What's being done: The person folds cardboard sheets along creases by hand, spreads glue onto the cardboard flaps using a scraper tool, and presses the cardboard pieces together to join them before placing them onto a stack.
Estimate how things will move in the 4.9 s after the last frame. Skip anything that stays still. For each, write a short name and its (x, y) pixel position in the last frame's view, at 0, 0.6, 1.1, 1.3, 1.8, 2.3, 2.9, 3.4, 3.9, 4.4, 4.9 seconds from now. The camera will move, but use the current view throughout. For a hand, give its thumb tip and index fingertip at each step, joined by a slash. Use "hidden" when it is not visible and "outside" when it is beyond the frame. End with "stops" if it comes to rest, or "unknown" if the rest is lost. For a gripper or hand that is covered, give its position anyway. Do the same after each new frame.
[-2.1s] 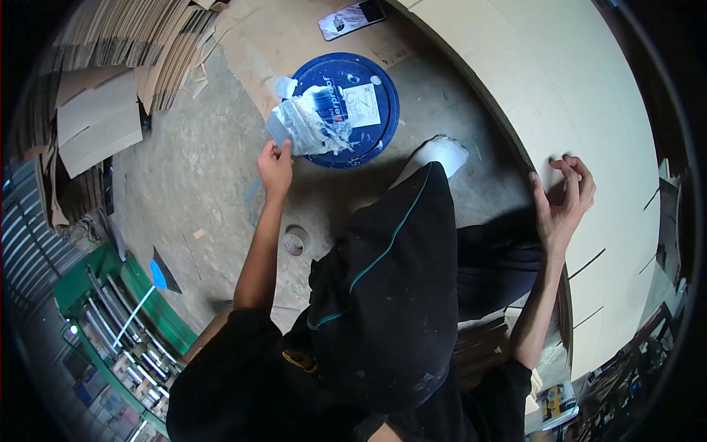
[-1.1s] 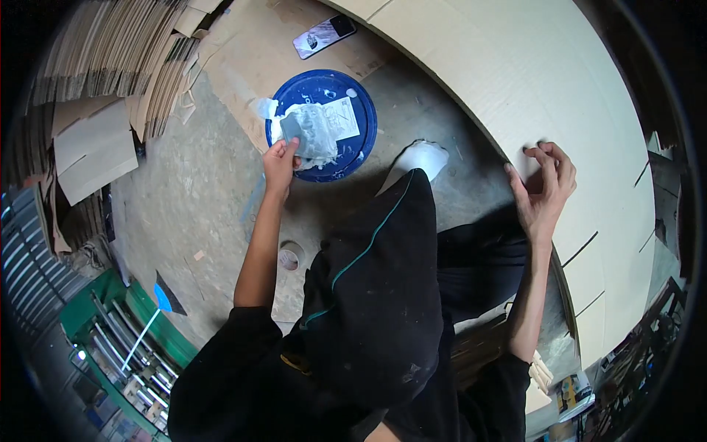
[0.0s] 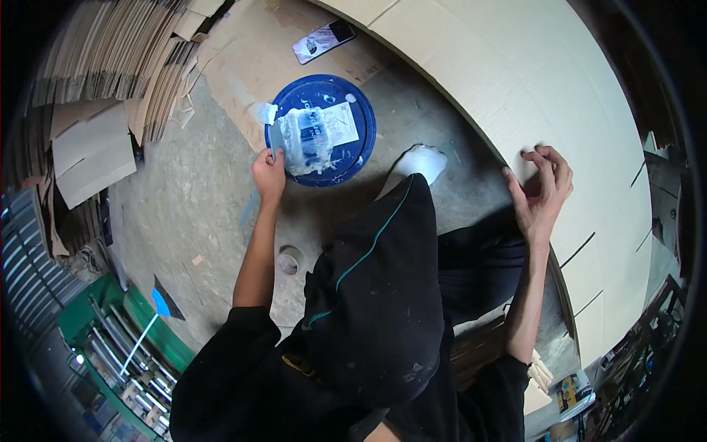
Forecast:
glue-covered flat scraper: (284, 140) (285, 153) (234, 177) (209, 168) (195, 161) (178, 1) outside outside outside outside outside
left hand: (281, 149)/(277, 159) (266, 176)/(265, 168) (217, 196)/(210, 192) (207, 196)/(201, 194) (194, 192)/(196, 186) (162, 22)/(167, 22) outside outside outside outside outside
right hand: (509, 172)/(528, 155) (510, 172)/(528, 155) (511, 174)/(530, 156) (510, 171)/(529, 155) (508, 171)/(529, 154) (500, 162)/(528, 135) (496, 160)/(528, 139) (496, 163)/(526, 143) stops

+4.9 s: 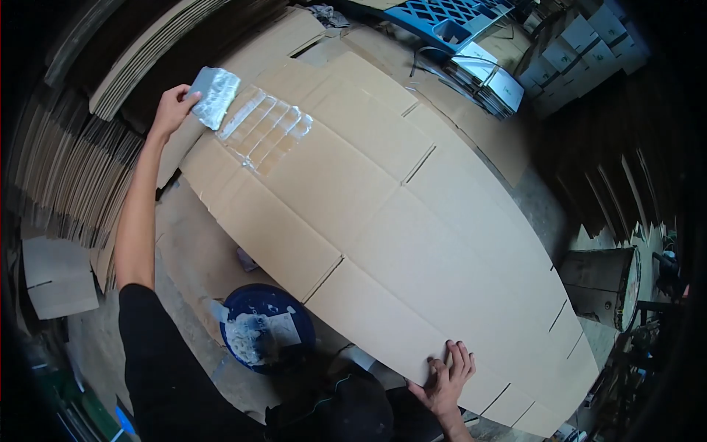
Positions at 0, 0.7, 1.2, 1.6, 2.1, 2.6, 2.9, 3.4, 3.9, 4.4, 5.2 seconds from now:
glue-covered flat scraper: (213, 96) (240, 108) (224, 102) (227, 98) (221, 104) (216, 100) (240, 107) (240, 117) (195, 95) (261, 367) hidden
left hand: (202, 95)/(199, 100) (223, 102)/(219, 104) (208, 100)/(207, 101) (208, 90)/(211, 89) (203, 97)/(204, 94) (200, 94)/(201, 92) (218, 105)/(219, 99) (222, 111)/(222, 103) (179, 97)/(175, 86) (239, 369)/(239, 365) (272, 370)/(264, 348)
right hand: (407, 382)/(433, 361) (407, 383)/(434, 361) (407, 383)/(434, 363) (407, 384)/(434, 364) (408, 383)/(433, 365) (409, 383)/(433, 366) (408, 384)/(433, 365) (409, 384)/(433, 363) (410, 382)/(432, 359) (416, 387)/(443, 364) (549, 422)/(552, 424)

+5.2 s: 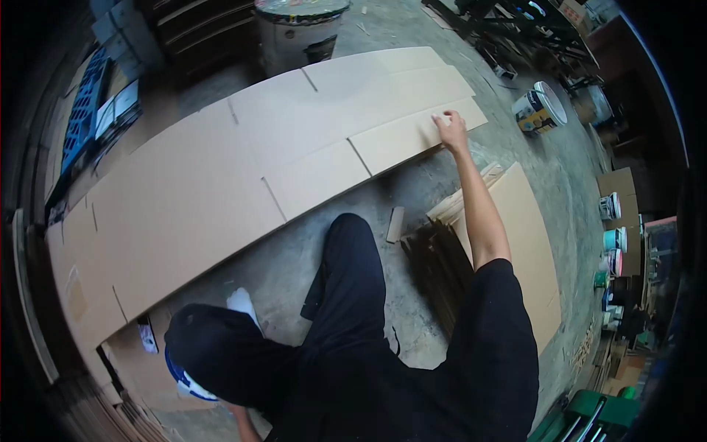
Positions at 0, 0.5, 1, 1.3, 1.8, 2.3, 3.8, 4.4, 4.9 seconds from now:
large slotted cardboard box sheet: (243, 171) (264, 163) (206, 188) (202, 194) (210, 191) (215, 187) (234, 160) (210, 179) (231, 174)
left hand: (226, 379)/(205, 373) (182, 263)/(167, 236) (195, 263)/(179, 235) (212, 250)/(193, 223) (213, 250)/(194, 222) (203, 256)/(188, 228) (361, 132)/(356, 119) (368, 135)/(363, 120) (360, 141)/(350, 131)
right hand: (431, 116)/(444, 112) (464, 122)/(484, 107) (570, 42)/(571, 41) outside outside (564, 46)/(567, 46) (586, 33)/(583, 27) outside (377, 107)/(373, 112)

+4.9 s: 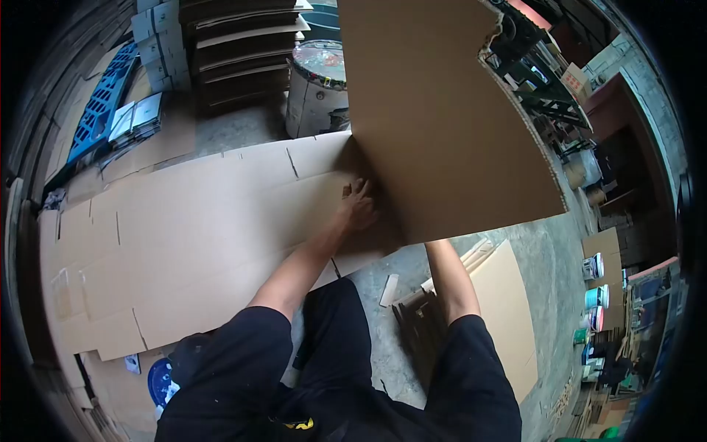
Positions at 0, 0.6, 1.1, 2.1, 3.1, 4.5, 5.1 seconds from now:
large slotted cardboard box sheet: (249, 221) (264, 206) (254, 225) (261, 229) (273, 224) (213, 263) (206, 262)
left hand: (377, 215)/(368, 203) (356, 195)/(360, 189) (182, 219)/(201, 208) (186, 244)/(172, 257) (196, 253)/(174, 263) (197, 256)/(173, 252) (109, 350)/(106, 350)
right hand: (399, 189)/(393, 191) (377, 179)/(377, 188) (370, 184)/(376, 188) (378, 168)/(381, 175) (379, 160)/(385, 159) (232, 323)/(220, 308) (246, 314)/(229, 305)

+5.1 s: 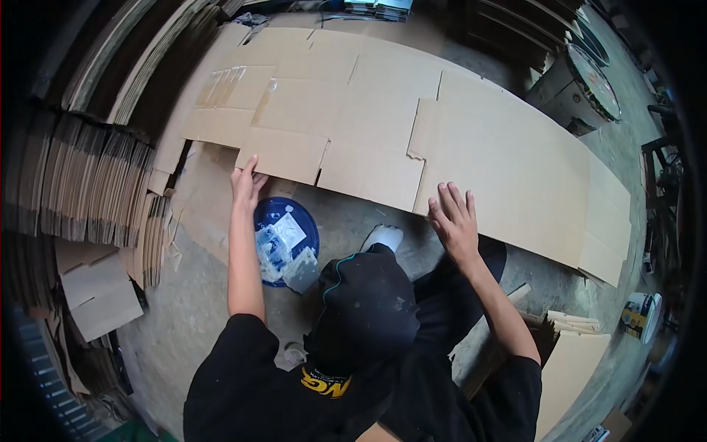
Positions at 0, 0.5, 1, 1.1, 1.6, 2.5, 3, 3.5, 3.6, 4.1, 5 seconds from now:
large slotted cardboard box sheet: (436, 149) (464, 154) (482, 158) (483, 159) (480, 158) (472, 157) (474, 156) (467, 150) (466, 151) (468, 152) (476, 163)
left hand: (250, 154)/(244, 153) (292, 152)/(279, 136) (385, 198)/(405, 178) (386, 200)/(406, 181) (379, 201)/(405, 182) (392, 213)/(414, 176) (394, 207)/(411, 178) (411, 185)/(416, 164) (421, 148)/(422, 131) (432, 116)/(437, 99) (408, 198)/(423, 154)
right hand: (434, 217)/(433, 198) (435, 220)/(434, 200) (434, 218)/(436, 200) (434, 218)/(436, 201) (434, 218)/(435, 201) (432, 220)/(434, 200) (436, 154)/(446, 145) (435, 87)/(454, 76) (434, 86)/(453, 76) (440, 112)/(450, 92) (417, 176)/(443, 145)

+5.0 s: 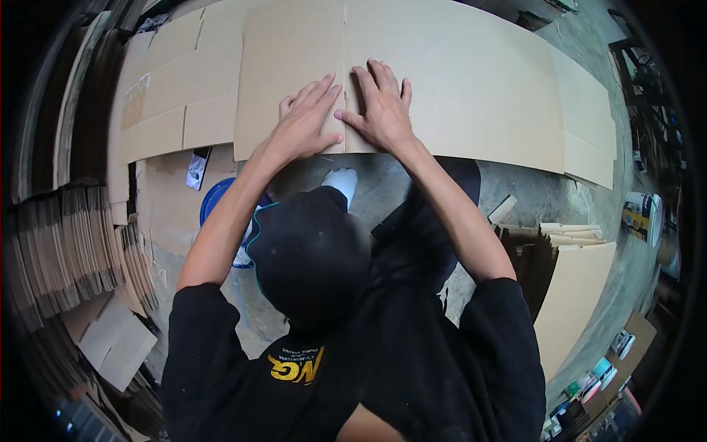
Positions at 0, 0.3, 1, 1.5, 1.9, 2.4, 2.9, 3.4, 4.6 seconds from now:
large slotted cardboard box sheet: (403, 77) (407, 74) (415, 77) (416, 73) (414, 69) (411, 58) (403, 51) (393, 50) (391, 57)
left hand: (336, 138)/(337, 87) (333, 133)/(337, 79) (326, 117)/(361, 43) (326, 115)/(370, 43) (328, 114)/(367, 40) (330, 115)/(364, 37) (332, 117)/(357, 36) (333, 118)/(355, 36) outside
right hand: (338, 112)/(358, 69) (405, 85)/(427, 56) (541, 108)/(564, 106) (571, 101)/(586, 102) (613, 92)/(622, 83) unknown

